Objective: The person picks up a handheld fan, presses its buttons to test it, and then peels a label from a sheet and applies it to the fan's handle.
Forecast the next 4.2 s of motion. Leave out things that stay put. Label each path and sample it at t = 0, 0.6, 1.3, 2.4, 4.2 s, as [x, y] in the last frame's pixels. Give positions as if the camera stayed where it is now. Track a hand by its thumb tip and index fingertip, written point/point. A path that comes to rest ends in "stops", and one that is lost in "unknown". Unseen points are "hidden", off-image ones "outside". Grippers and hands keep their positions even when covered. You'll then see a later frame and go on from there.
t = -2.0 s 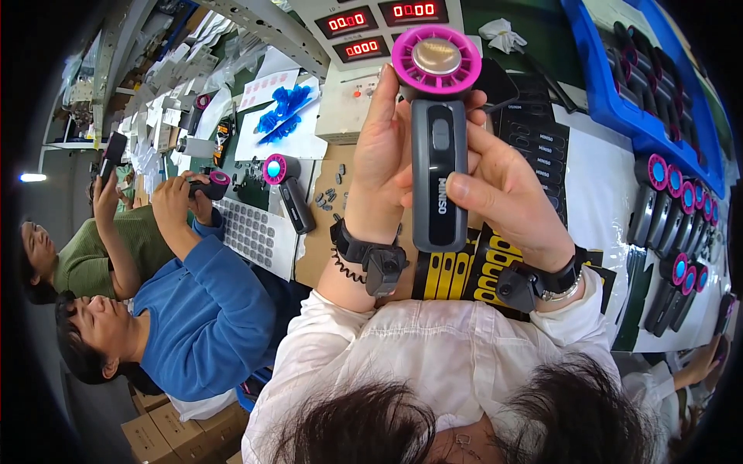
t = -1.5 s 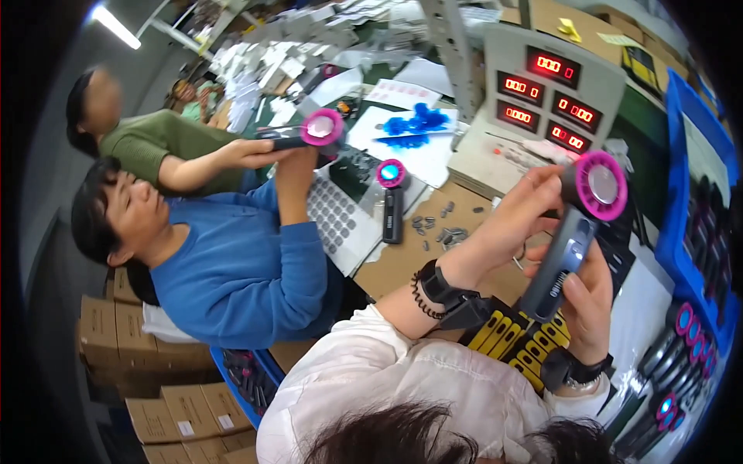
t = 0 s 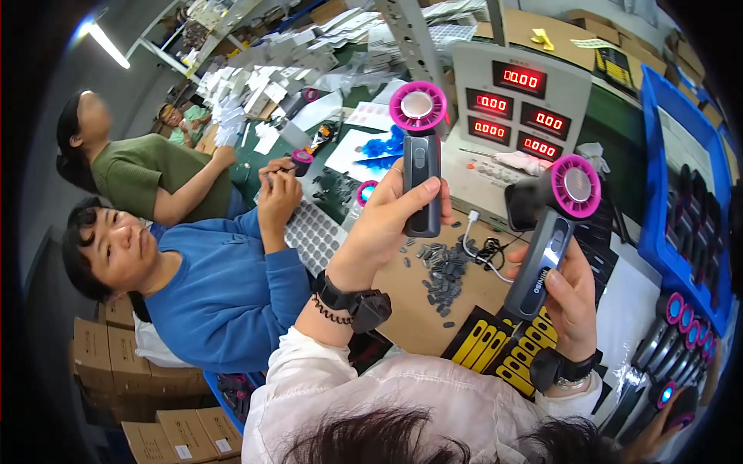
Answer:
gray handheld fan with pink rim and silver center: [421, 153] [470, 161] [473, 168] [463, 174] [419, 185]
left hand: [438, 182]/[435, 168] [469, 205]/[471, 173] [452, 206]/[473, 174] [413, 181]/[479, 183] [438, 212]/[419, 175]

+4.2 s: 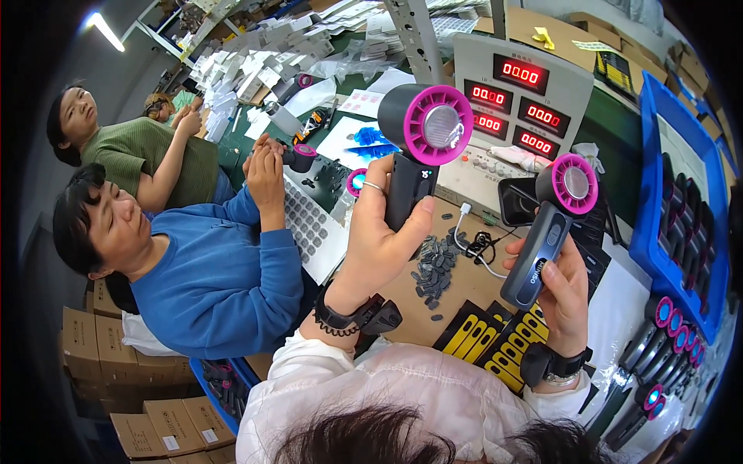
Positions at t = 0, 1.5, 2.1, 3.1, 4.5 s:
gray handheld fan with pink rim and silver center: hidden [558, 223] [562, 224] [549, 234] [548, 241]
gray handheld fan with pink rim and silver center: [416, 172] [261, 108] [247, 93] [157, 88] [157, 88]
left hand: [430, 203]/[412, 163] [258, 111]/[283, 99] [238, 99]/[262, 89] [541, 209]/[557, 220] [547, 257]/[558, 213]

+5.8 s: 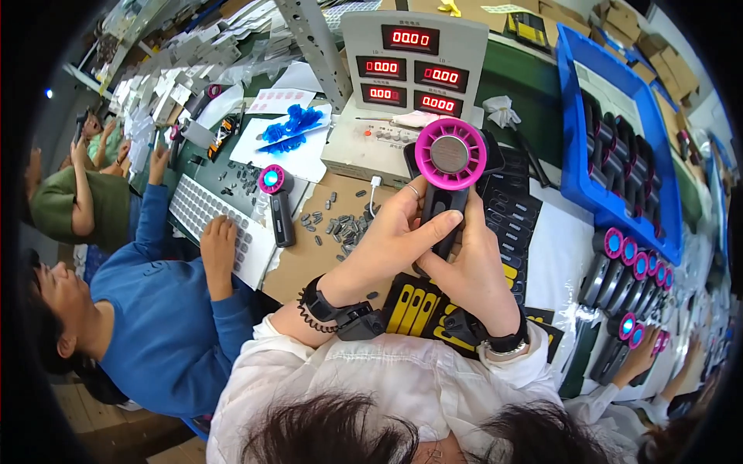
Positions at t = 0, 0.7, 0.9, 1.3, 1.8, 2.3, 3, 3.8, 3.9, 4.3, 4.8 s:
gray handheld fan with pink rim and silver center: [446, 195] [349, 218] [317, 217] [292, 188] [283, 187] stops
gray handheld fan with pink rim and blue center: [601, 263] [601, 263] [601, 263] [601, 263] [601, 263] [601, 263] [561, 267] [456, 236] [439, 240] [443, 252] [450, 239]
left hand: [457, 218]/[454, 171] [359, 234]/[348, 203] [331, 228]/[314, 198] [299, 196]/[283, 175] [291, 205]/[275, 178] [438, 297]/[460, 279] [463, 289]/[476, 270] [456, 258]/[467, 234] [442, 265]/[455, 240] [450, 267]/[454, 242] [452, 264]/[470, 237]
right hand: [423, 245]/[460, 179] [475, 268]/[479, 192] [477, 283]/[475, 210] [514, 292]/[520, 235] [542, 294]/[554, 264] [595, 283]/[619, 273] [540, 298]/[590, 260] [539, 268]/[551, 238] [542, 264]/[549, 240] [528, 261]/[540, 239] [530, 281]/[551, 246]

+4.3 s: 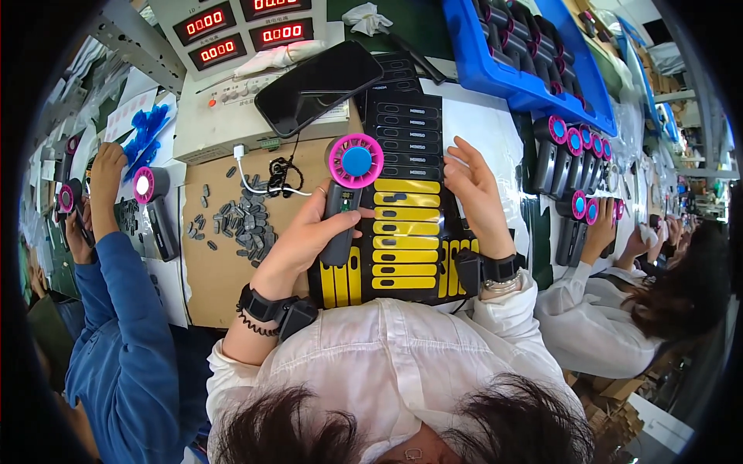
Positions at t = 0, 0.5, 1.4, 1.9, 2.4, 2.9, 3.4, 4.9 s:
gray handheld fan with pink rim and blue center: [345, 197] [344, 184] [335, 197] [352, 187] [343, 183] [207, 194] [192, 222] [297, 285]
black and yellow MINISO label sheet: [407, 194] [431, 190] [440, 197] [441, 189] [439, 180] [428, 173] stops
left hand: [359, 211]/[354, 179] [357, 214]/[368, 170] [342, 243]/[365, 175] [374, 233]/[375, 165] [360, 231]/[363, 177] [219, 215]/[229, 185] [199, 239]/[207, 205] [343, 298]/[316, 262]
right hand: [448, 169]/[455, 141] [461, 196]/[473, 148] [473, 215]/[490, 160] [472, 192]/[485, 153] [471, 173]/[475, 142] [347, 229]/[324, 213] [286, 240]/[275, 233] [362, 276]/[354, 254]

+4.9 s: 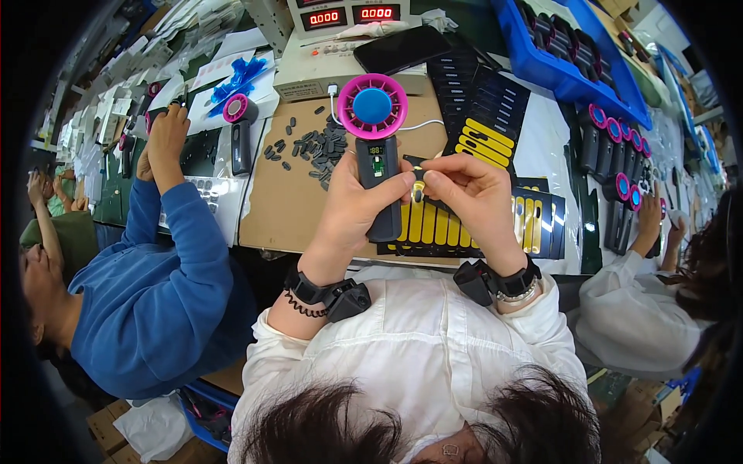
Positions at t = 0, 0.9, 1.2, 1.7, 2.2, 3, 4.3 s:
gray handheld fan with pink rim and blue center: [376, 153] [396, 170] [400, 171] [419, 167] stops
small gray oval button cap: [419, 174] [436, 192] [436, 193] [425, 172] [421, 171] [423, 171] [422, 181]
left hand: [414, 176]/[394, 149] [434, 199]/[412, 163] [438, 200]/[412, 163] [428, 204]/[428, 163] [422, 200]/[423, 159] [418, 182]/[433, 165] [410, 177]/[424, 160]
right hand: [430, 178]/[425, 160] [447, 197]/[441, 180] [447, 197]/[442, 182] [441, 180]/[434, 168] [433, 177]/[424, 167] [439, 173]/[430, 160] [435, 180]/[437, 152]

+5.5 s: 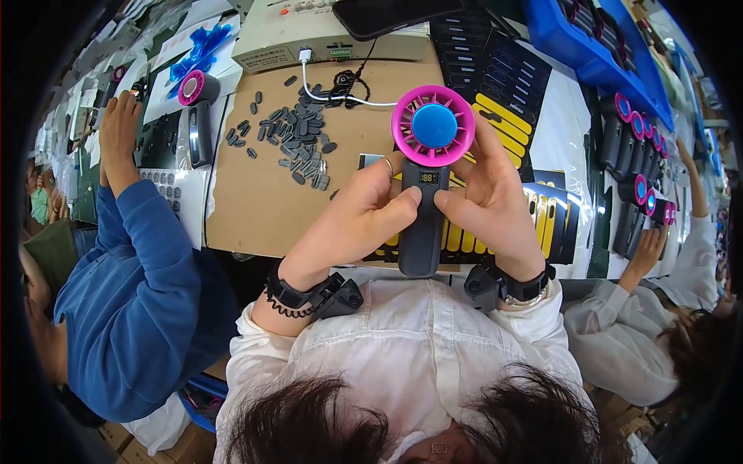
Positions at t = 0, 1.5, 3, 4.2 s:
gray handheld fan with pink rim and blue center: [426, 177] [406, 127] [448, 129] [423, 133]
black and yellow MINISO label sheet: [503, 122] [503, 135] [480, 165] [460, 171]
left hand: [416, 191]/[423, 171] [394, 122]/[423, 129] [430, 123]/[461, 130] [407, 125]/[428, 133]
right hand: [439, 198]/[453, 103] [548, 127]/[558, 95] [514, 128]/[510, 126] [473, 150]/[475, 144]

